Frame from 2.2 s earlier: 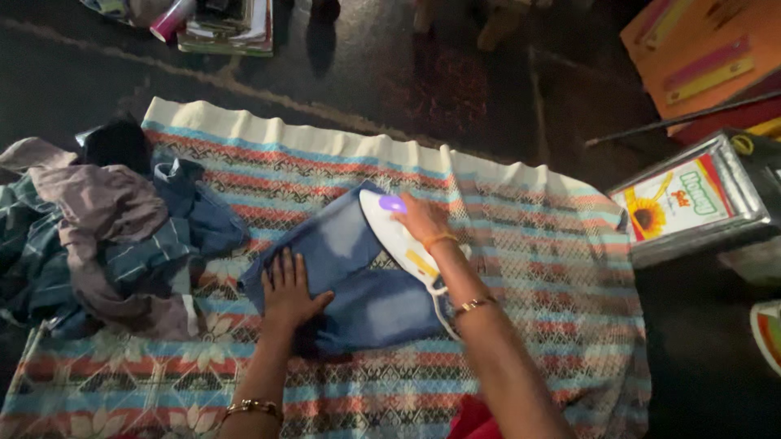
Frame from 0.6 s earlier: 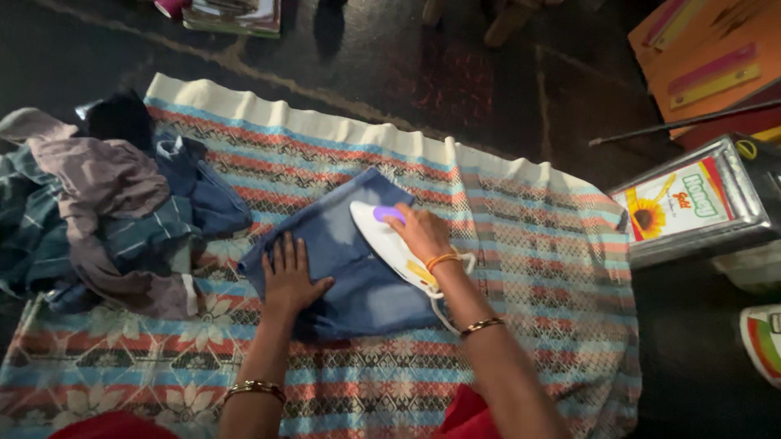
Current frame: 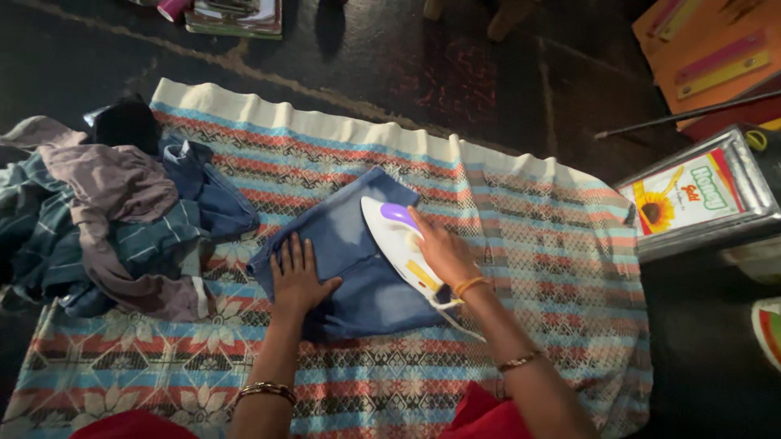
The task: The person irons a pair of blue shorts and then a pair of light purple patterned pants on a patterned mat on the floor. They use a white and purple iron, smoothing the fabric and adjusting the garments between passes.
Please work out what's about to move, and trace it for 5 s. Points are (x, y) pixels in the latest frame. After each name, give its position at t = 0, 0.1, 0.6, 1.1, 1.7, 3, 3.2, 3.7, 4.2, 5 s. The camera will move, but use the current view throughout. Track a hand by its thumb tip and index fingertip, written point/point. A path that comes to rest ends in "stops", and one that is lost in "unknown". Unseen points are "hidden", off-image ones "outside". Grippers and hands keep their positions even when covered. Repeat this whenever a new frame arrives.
white and purple iron: (402, 244) (396, 233) (406, 269) (404, 242) (415, 233) (459, 276) (468, 290) (485, 299) stops
blue denim shorts: (351, 262) (351, 262) (351, 262) (351, 262) (351, 262) (386, 261) (375, 246) (466, 202) (587, 259) (589, 296)
light purple patterned pants: (110, 187) (110, 187) (110, 187) (110, 187) (110, 187) (110, 187) (110, 187) (110, 187) (110, 187) (231, 193)
left hand: (340, 278)/(304, 237) (340, 280)/(305, 238) (340, 279)/(305, 237) (341, 279)/(305, 237) (339, 280)/(303, 239) (353, 239)/(342, 233) (341, 212)/(331, 205) (494, 254)/(505, 237) (325, 236)/(318, 208) (268, 227)/(274, 232)
right hand: (419, 242)/(412, 207) (409, 228)/(403, 194) (416, 272)/(417, 230) (415, 238)/(416, 201) (427, 226)/(429, 192) (480, 268)/(470, 241) (482, 285)/(477, 252) (485, 248)/(497, 226) (602, 265)/(631, 256) (338, 250)/(328, 247)

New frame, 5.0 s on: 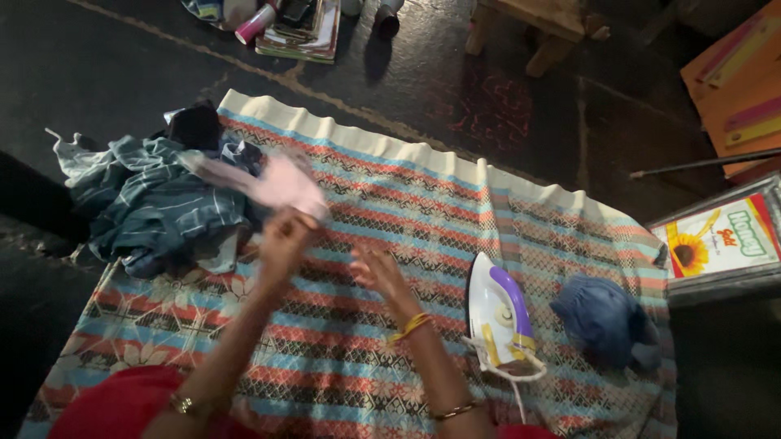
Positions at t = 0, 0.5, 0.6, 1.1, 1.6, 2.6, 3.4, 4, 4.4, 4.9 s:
white and purple iron: (499, 312) (499, 312) (499, 312) (499, 312) (499, 312) (499, 312) (499, 312) (512, 308) (530, 311) (448, 260)
light purple patterned pants: (278, 185) (385, 236) (377, 243) (396, 274) (482, 250) (543, 126) (387, 265) (382, 266) (388, 263) (375, 267)
left hand: (307, 220)/(313, 225) (357, 259)/(337, 226) (360, 248)/(350, 224) (378, 243)/(398, 221) (377, 162)/(378, 154) (485, 38)/(479, 36) (300, 255)/(290, 242) (317, 272)/(298, 273) (324, 282)/(308, 257) (333, 304)/(319, 264)
right hand: (367, 248)/(359, 246) (380, 273)/(387, 257) (374, 283)/(378, 254) (388, 260)/(389, 237) (484, 242)/(487, 202) (624, 123)/(623, 108) (355, 339)/(356, 331) (516, 294)/(537, 275) (535, 300)/(553, 291) (455, 256)/(461, 221)

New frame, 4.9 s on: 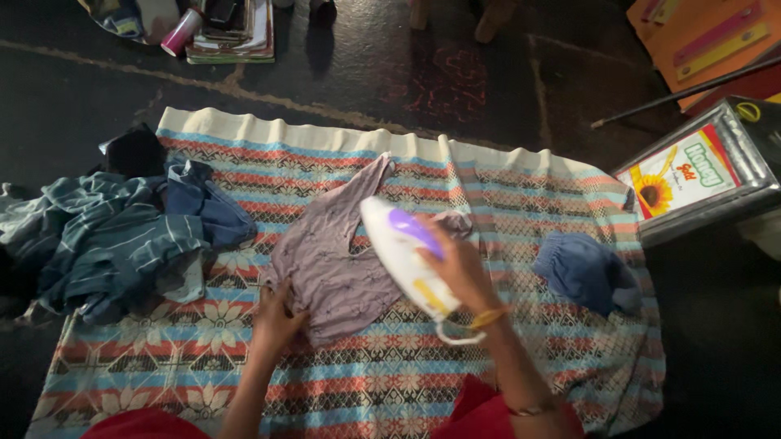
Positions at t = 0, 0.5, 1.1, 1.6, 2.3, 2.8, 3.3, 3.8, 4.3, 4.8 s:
white and purple iron: (411, 254) (359, 260) (344, 268) (328, 274) (312, 284) (312, 289) (316, 299) (326, 290) (330, 293) (338, 290)
light purple patterned pants: (339, 271) (339, 271) (339, 271) (331, 263) (338, 244) (341, 248) (340, 253) (338, 250) (321, 249) (303, 286)
left hand: (307, 315)/(287, 277) (306, 316)/(279, 276) (301, 314)/(272, 272) (275, 297)/(266, 284) (257, 295)/(258, 293) (260, 294)/(263, 295) (257, 290)/(260, 291) (259, 295)/(262, 297) (272, 293)/(266, 297) (308, 328)/(296, 329)
right hand: (418, 249)/(419, 213) (353, 248)/(355, 219) (334, 261)/(334, 230) (319, 266)/(317, 234) (303, 279)/(299, 245) (303, 285)/(299, 249) (309, 293)/(304, 258) (323, 284)/(320, 255) (331, 285)/(329, 254) (340, 281)/(335, 250)

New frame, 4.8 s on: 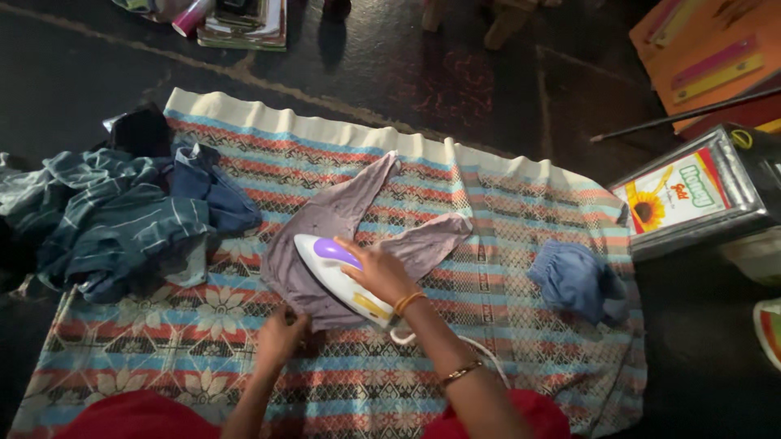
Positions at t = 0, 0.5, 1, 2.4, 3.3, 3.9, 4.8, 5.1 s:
white and purple iron: (345, 278) (359, 290) (368, 288) (384, 285) (375, 287) (370, 283) (381, 275) (384, 285)
light purple patterned pants: (315, 271) (319, 254) (322, 264) (331, 260) (333, 260) (331, 257) (326, 259) (335, 260)
left hand: (308, 316)/(296, 317) (306, 315)/(293, 308) (302, 302)/(286, 280) (321, 336)/(295, 289) (320, 336)/(285, 290) (303, 299)/(275, 269) (286, 295)/(269, 270) (325, 339)/(326, 320)
right hand: (343, 271)/(340, 240) (361, 290)/(352, 256) (368, 289)/(360, 256) (381, 276)/(403, 278) (373, 285)/(394, 278) (367, 280)/(389, 274) (377, 269)/(401, 270) (383, 278)/(407, 277)

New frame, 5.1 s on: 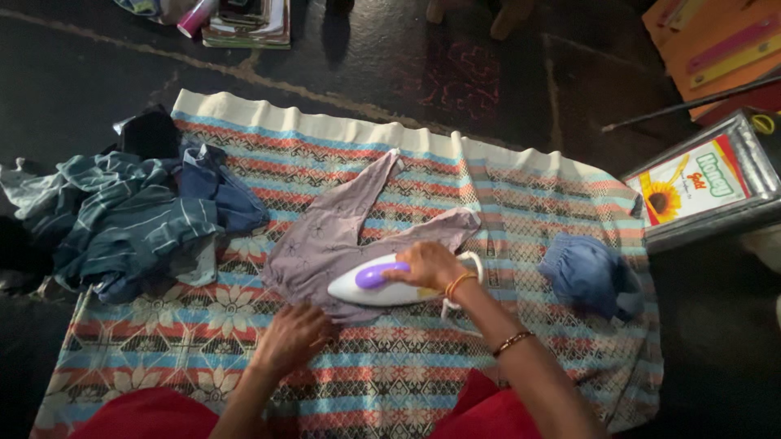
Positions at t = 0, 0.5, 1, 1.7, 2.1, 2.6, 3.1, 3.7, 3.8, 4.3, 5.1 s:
white and purple iron: (384, 282) (378, 284) (375, 290) (378, 295) (408, 264) (419, 275) (429, 275) (436, 262) (427, 272) (396, 278) (375, 285)
left hand: (327, 336)/(328, 318) (326, 347)/(335, 325) (322, 344)/(332, 327) (320, 295)/(318, 278) (349, 296)/(344, 269) (369, 304)/(346, 270) (370, 302)/(348, 269) (300, 281)/(283, 276) (292, 280)/(279, 275) (276, 279)/(266, 267) (320, 313)/(297, 278)
right hand: (383, 275)/(407, 273) (376, 280)/(399, 272) (375, 288)/(398, 279) (377, 291)/(400, 283) (405, 252)/(426, 256) (419, 264)/(440, 267) (430, 264)/(450, 269) (436, 246)/(455, 253) (430, 257)/(451, 262) (393, 269)/(418, 272) (372, 278)/(399, 278)

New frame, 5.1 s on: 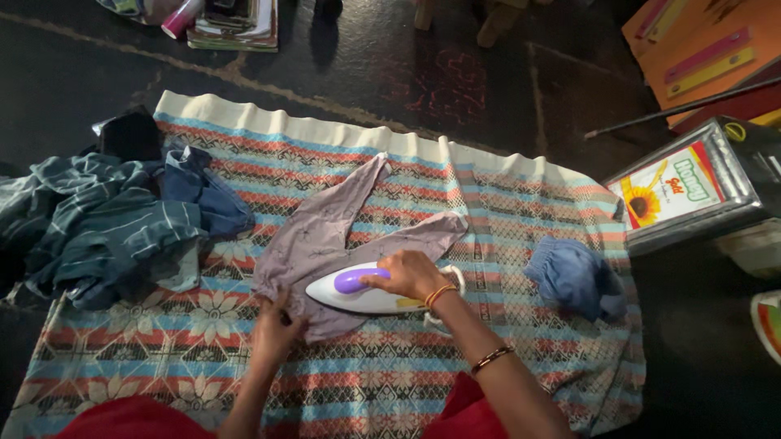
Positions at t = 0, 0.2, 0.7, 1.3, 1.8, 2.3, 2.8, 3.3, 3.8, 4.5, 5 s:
white and purple iron: (365, 289) (365, 289) (363, 301) (380, 301) (371, 300) (445, 274) (481, 296) stops
light purple patterned pants: (320, 259) (320, 257) (320, 260) (323, 263) (319, 263) (323, 263) (288, 260) (285, 255) (335, 135) (292, 240) (292, 240)
left hand: (308, 318)/(285, 283) (304, 329)/(276, 279) (300, 326)/(276, 281) (301, 328)/(277, 282) (298, 331)/(274, 282) (282, 320)/(259, 270) (221, 300)/(212, 274) (236, 269)/(225, 253) (242, 104)/(225, 74) (247, 269)/(246, 251) (326, 306)/(332, 287)
right hand: (362, 282)/(389, 282) (361, 286)/(384, 280) (364, 302)/(387, 292) (382, 304)/(404, 293) (372, 301)/(394, 290) (445, 260)/(463, 266) (470, 257)/(483, 261) (421, 250)/(423, 247) (487, 156)/(487, 155) (455, 251)/(466, 255) (484, 295)/(488, 280)

